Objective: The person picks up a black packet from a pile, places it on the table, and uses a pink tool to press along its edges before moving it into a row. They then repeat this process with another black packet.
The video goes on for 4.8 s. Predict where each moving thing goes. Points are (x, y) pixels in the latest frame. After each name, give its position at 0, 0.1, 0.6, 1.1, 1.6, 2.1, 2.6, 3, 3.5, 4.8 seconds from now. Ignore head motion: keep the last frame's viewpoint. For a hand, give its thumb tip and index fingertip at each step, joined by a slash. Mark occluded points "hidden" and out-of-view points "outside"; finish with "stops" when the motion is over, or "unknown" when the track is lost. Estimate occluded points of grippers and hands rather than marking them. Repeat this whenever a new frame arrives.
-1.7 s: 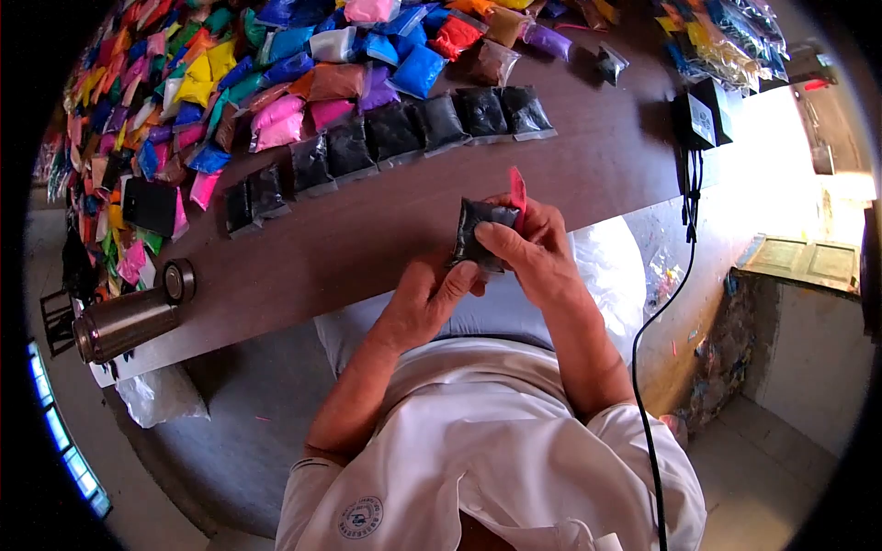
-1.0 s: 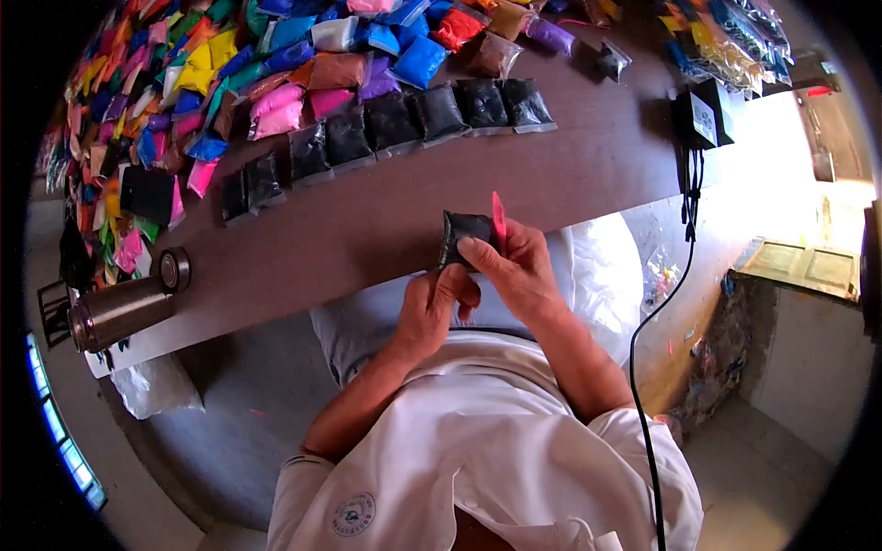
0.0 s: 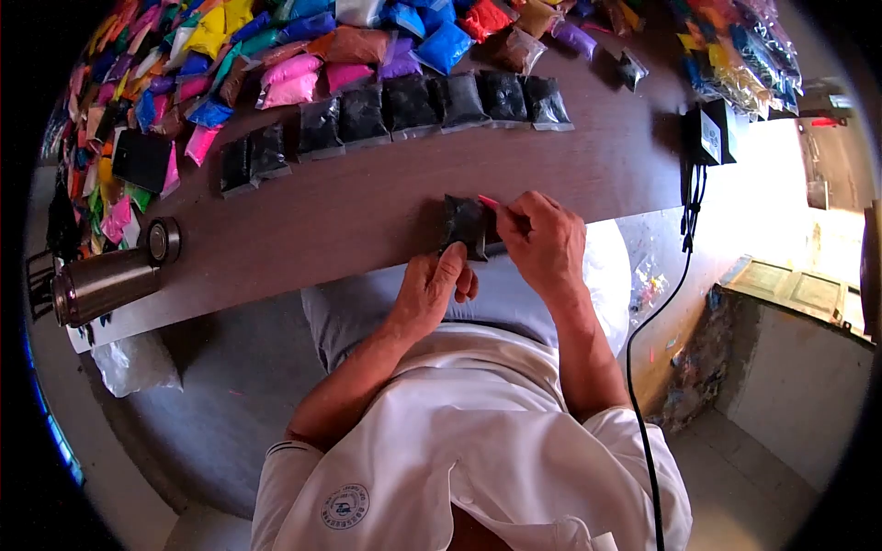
black packet: (466, 227) (465, 229) (467, 226) (470, 226) (463, 222) (458, 229) (464, 221) (489, 219) (615, 107) (585, 100)
black packet: (631, 69) (631, 69) (631, 69) (631, 69) (631, 69) (631, 69) (631, 69) (631, 69) (631, 69) (611, 152)
pink plastic tool: (491, 204) (489, 206) (476, 199) (468, 217) (451, 225) (505, 192) (474, 223) (484, 227) (619, 107) (650, 161)
left hand: (460, 247)/(460, 290) (459, 247)/(457, 290) (464, 246)/(458, 288) (463, 244)/(457, 287) (461, 246)/(459, 288) (453, 240)/(448, 286) (456, 238)/(456, 287) (489, 241)/(489, 283) (502, 265)/(488, 300) (481, 273)/(471, 293)
right hand: (507, 210)/(519, 217) (503, 215)/(516, 221) (491, 203)/(507, 206) (486, 220)/(502, 222) (468, 226)/(486, 228) (512, 195)/(527, 201) (484, 227)/(504, 233) (497, 230)/(519, 228) (620, 115)/(631, 114) (617, 169)/(619, 147)

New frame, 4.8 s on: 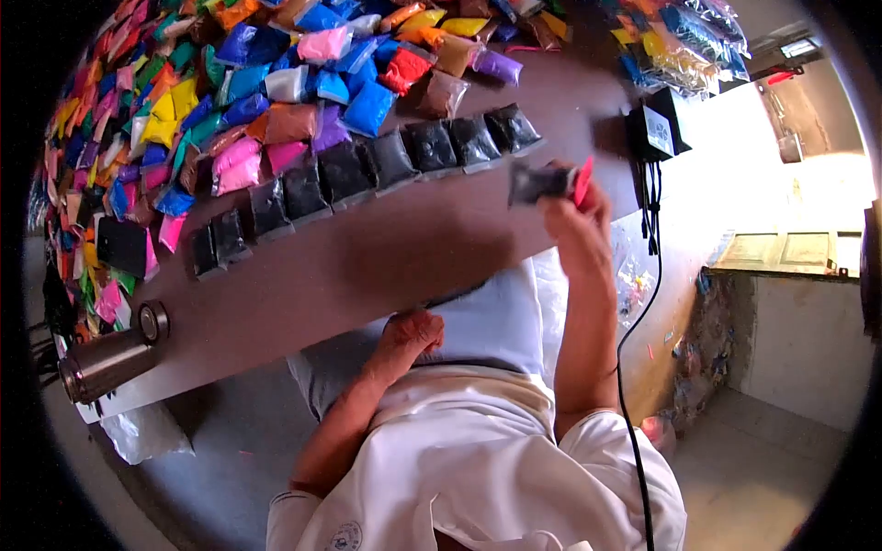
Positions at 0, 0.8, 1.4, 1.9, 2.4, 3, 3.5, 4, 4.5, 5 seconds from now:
black packet: (539, 183) (443, 302) (439, 302) (442, 306) (432, 301) (442, 311) (448, 309) (439, 300) (443, 304) (450, 302)
pink plastic tool: (583, 182) (460, 268) (463, 262) (461, 262) (463, 276) (462, 281) (481, 282) (469, 283) (473, 273) (471, 266)
right hand: (548, 198)/(549, 174) (444, 300)/(433, 308) (442, 287)/(436, 292) (438, 295)/(433, 285) (457, 299)/(428, 282) (439, 335)/(432, 299) (448, 313)/(444, 312) (438, 314)/(430, 309) (445, 297)/(440, 305) (450, 291)/(445, 294)

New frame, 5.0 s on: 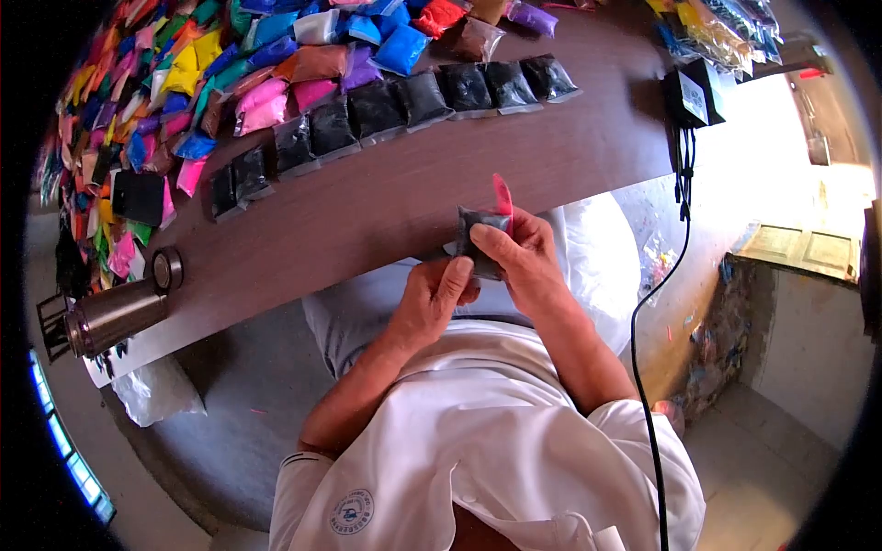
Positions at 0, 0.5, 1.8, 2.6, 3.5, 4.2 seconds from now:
black packet: (481, 240) (473, 241) (462, 245) (475, 249) (479, 251) (467, 241)
pink plastic tool: (504, 202) (505, 204) (488, 228) (499, 212) (506, 217) (524, 223)
left hand: (463, 261)/(471, 294) (449, 250)/(455, 298) (455, 265)/(473, 293) (471, 272)/(472, 304) (479, 274)/(474, 308) (466, 262)/(464, 300)
right hand: (482, 228)/(476, 232) (502, 223)/(490, 242) (471, 255)/(465, 252) (486, 241)/(475, 244) (495, 235)/(483, 244) (524, 239)/(509, 241)

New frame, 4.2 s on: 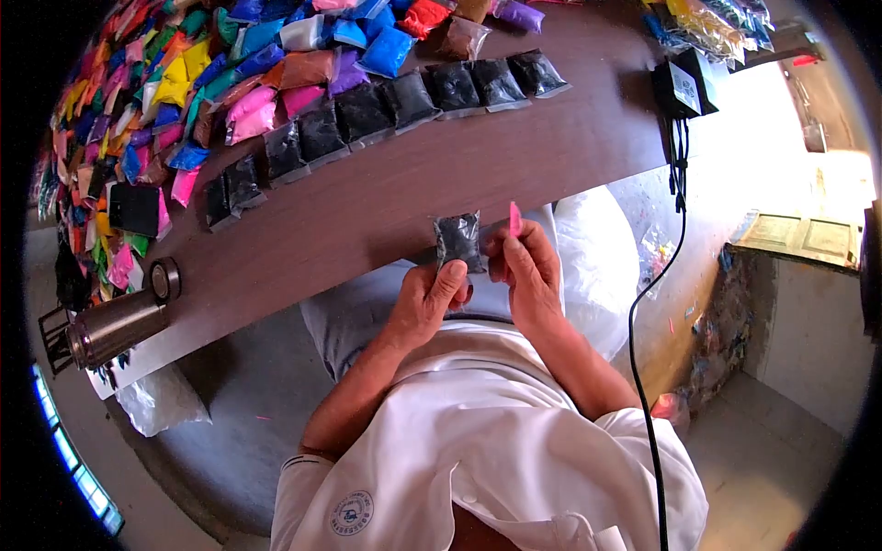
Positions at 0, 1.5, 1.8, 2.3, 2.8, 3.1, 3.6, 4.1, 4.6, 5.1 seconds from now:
black packet: (459, 241) (474, 253) (471, 252) (465, 252) (474, 251) (475, 251) (512, 208) (612, 81) (569, 70) (569, 68)
pink plastic tool: (515, 220) (515, 229) (493, 233) (488, 240) (502, 244) (509, 238) (542, 216) (640, 91) (598, 66) (583, 70)
left hand: (458, 262)/(458, 300) (481, 276)/(473, 312) (476, 273)/(469, 311) (469, 270)/(464, 308) (473, 278)/(468, 306) (476, 275)/(470, 309) (478, 267)/(467, 303) (414, 237)/(410, 281) (310, 171)/(327, 213) (363, 179)/(351, 211)
right hand: (515, 236)/(501, 239) (491, 238)/(489, 247) (469, 249)/(475, 257) (470, 252)/(466, 258) (475, 259)/(475, 267) (478, 250)/(481, 255) (517, 215)/(522, 223) (620, 76)/(635, 81) (579, 60)/(594, 59) (553, 71)/(573, 60)

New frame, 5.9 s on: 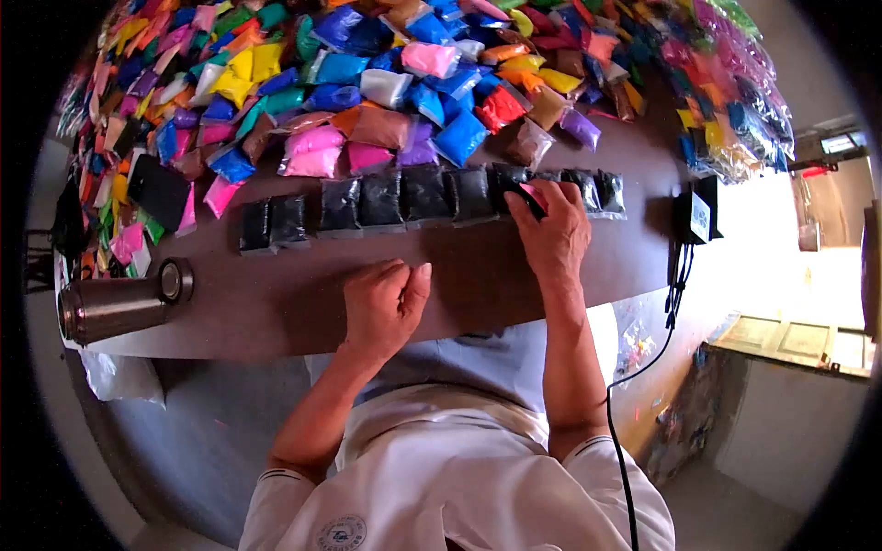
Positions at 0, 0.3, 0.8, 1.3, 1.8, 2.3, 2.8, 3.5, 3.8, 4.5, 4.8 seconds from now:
pink plastic tool: (533, 196) (491, 199) (431, 203) (298, 225) (258, 260) (279, 308) (280, 299) (284, 301) (284, 310) (275, 268) (341, 224)
left hand: (425, 268)/(402, 295) (424, 274)/(402, 299) (421, 282)/(403, 301) (415, 293)/(411, 291) (432, 300)/(430, 274) (440, 316)/(419, 297) (445, 313)/(425, 303) (416, 311)/(405, 301) (415, 318)/(400, 306) (437, 313)/(426, 298) (449, 293)/(438, 281)
right hand: (515, 198)/(536, 186) (472, 196)/(492, 181) (414, 201)/(435, 179) (298, 227)/(290, 201) (261, 257)/(252, 232) (282, 305)/(294, 292) (287, 297)/(301, 286) (293, 296)/(300, 284) (297, 307)/(304, 294) (292, 270)/(296, 264) (366, 214)/(365, 201)

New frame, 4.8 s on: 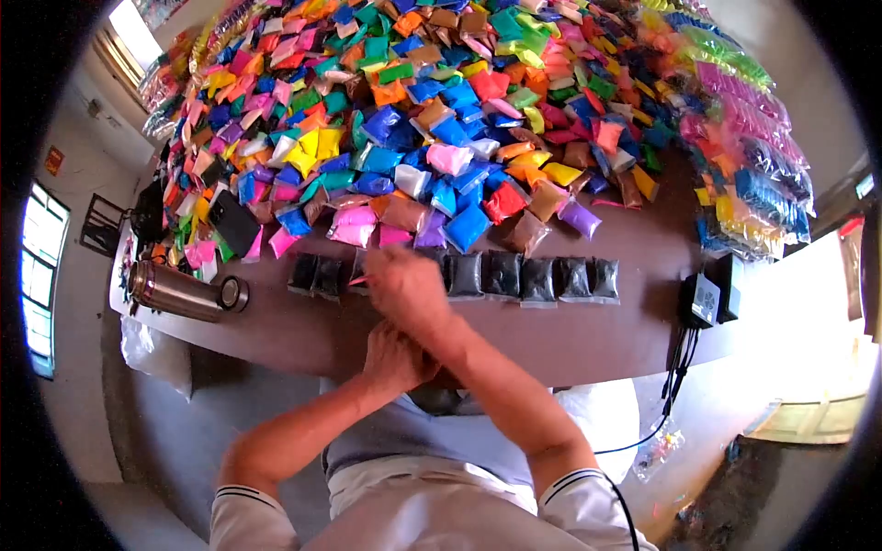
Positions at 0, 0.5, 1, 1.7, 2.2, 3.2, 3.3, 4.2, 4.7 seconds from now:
pink plastic tool: (358, 281) (414, 224) (491, 102) hidden hidden hidden hidden hidden hidden
left hand: (437, 351)/(429, 339) (454, 344)/(437, 346) (446, 342)/(431, 346) (448, 341)/(435, 343) (444, 346)/(429, 346) stops
right hand: (378, 277)/(378, 268) (413, 223)/(416, 180) (474, 107)/(491, 93) (406, 113)/(401, 100) (465, 85)/(470, 76) (437, 125)/(440, 112) (471, 94)/(477, 88) (425, 150)/(434, 130) (496, 194)/(536, 166)

